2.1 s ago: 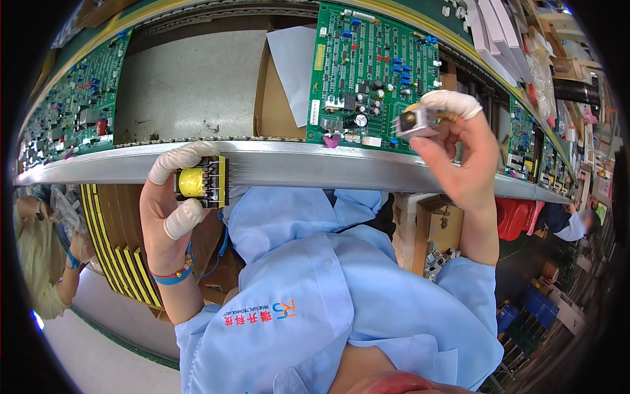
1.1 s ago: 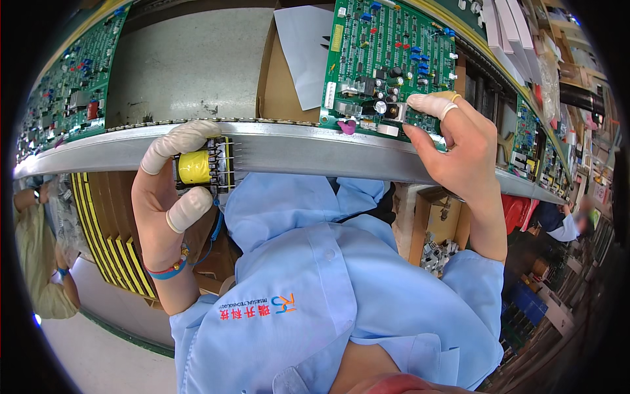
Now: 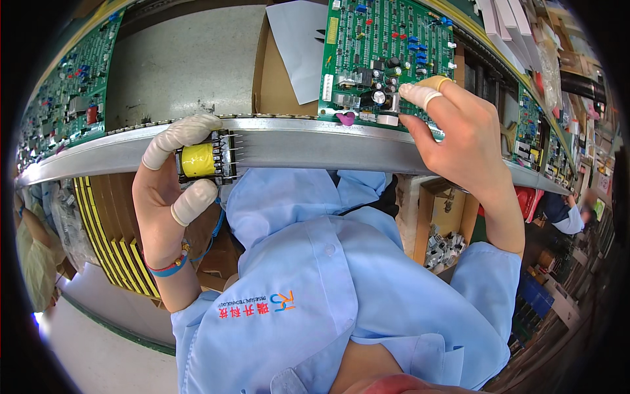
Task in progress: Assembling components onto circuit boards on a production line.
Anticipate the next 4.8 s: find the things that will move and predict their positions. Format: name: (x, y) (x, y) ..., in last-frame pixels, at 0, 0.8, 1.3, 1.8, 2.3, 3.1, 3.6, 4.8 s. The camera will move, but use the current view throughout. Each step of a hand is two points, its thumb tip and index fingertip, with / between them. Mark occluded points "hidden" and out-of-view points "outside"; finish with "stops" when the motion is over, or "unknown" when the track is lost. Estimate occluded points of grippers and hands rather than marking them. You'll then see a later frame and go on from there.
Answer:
yellow and black transformer: (206, 160) (296, 59) (343, 82) (344, 89) (355, 96) (347, 82) (360, 86) (542, 145)
small aluminium heat sink component: (390, 102) (458, 124) hidden hidden hidden hidden hidden hidden
green circuit board: (389, 57) (389, 57) (389, 57) (389, 57) (389, 57) (389, 57) (389, 57) (405, 32)
left hand: (215, 193)/(195, 125) (440, 144)/outside (397, 108)/(485, 53) (393, 105)/(481, 68) (397, 93)/(489, 73) (395, 95)/(444, 52) (406, 104)/(462, 45) (90, 146)/(67, 121)
right hand: (412, 120)/(410, 98) (504, 40)/(509, 24) (504, 46)/(519, 28) (501, 43)/(514, 27) (496, 40)/(507, 32) (500, 38)/(513, 20) (552, 46)/(511, 14) (295, 105)/(303, 77)

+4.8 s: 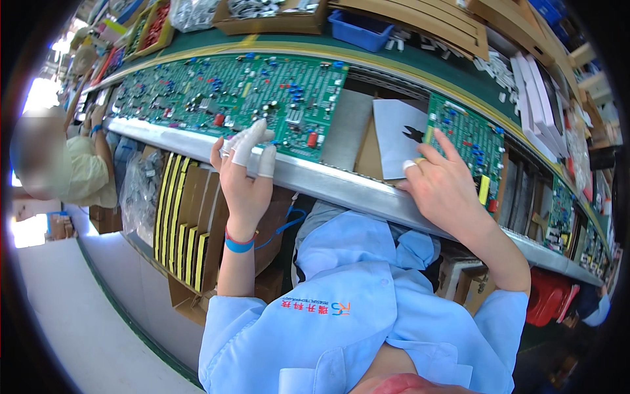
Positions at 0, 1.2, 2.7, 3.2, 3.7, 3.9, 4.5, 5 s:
green circuit board: (470, 153) (547, 200) (562, 214) stops
green circuit board: (305, 106) (387, 130) (432, 146) stops
small white connector: hidden hidden hidden (412, 43) (373, 138) (379, 158) (385, 159) hidden
long white connector: hidden hidden hidden hidden (484, 77) (481, 80) (471, 78) (423, 92)
left hand: (270, 151)/(265, 124) (355, 127)/(372, 102) (389, 52)/(396, 48) (394, 55)/(402, 49) (369, 143)/(361, 146) (373, 160)/(359, 163) (360, 131)/(346, 139) (359, 95)/(353, 93)
right hand: (406, 187)/(414, 173) (516, 211)/(519, 206) (460, 81)/(460, 76) (478, 80)/(484, 70) (482, 81)/(488, 80) (484, 83)/(487, 80) (476, 84)/(480, 80) (434, 93)/(438, 92)

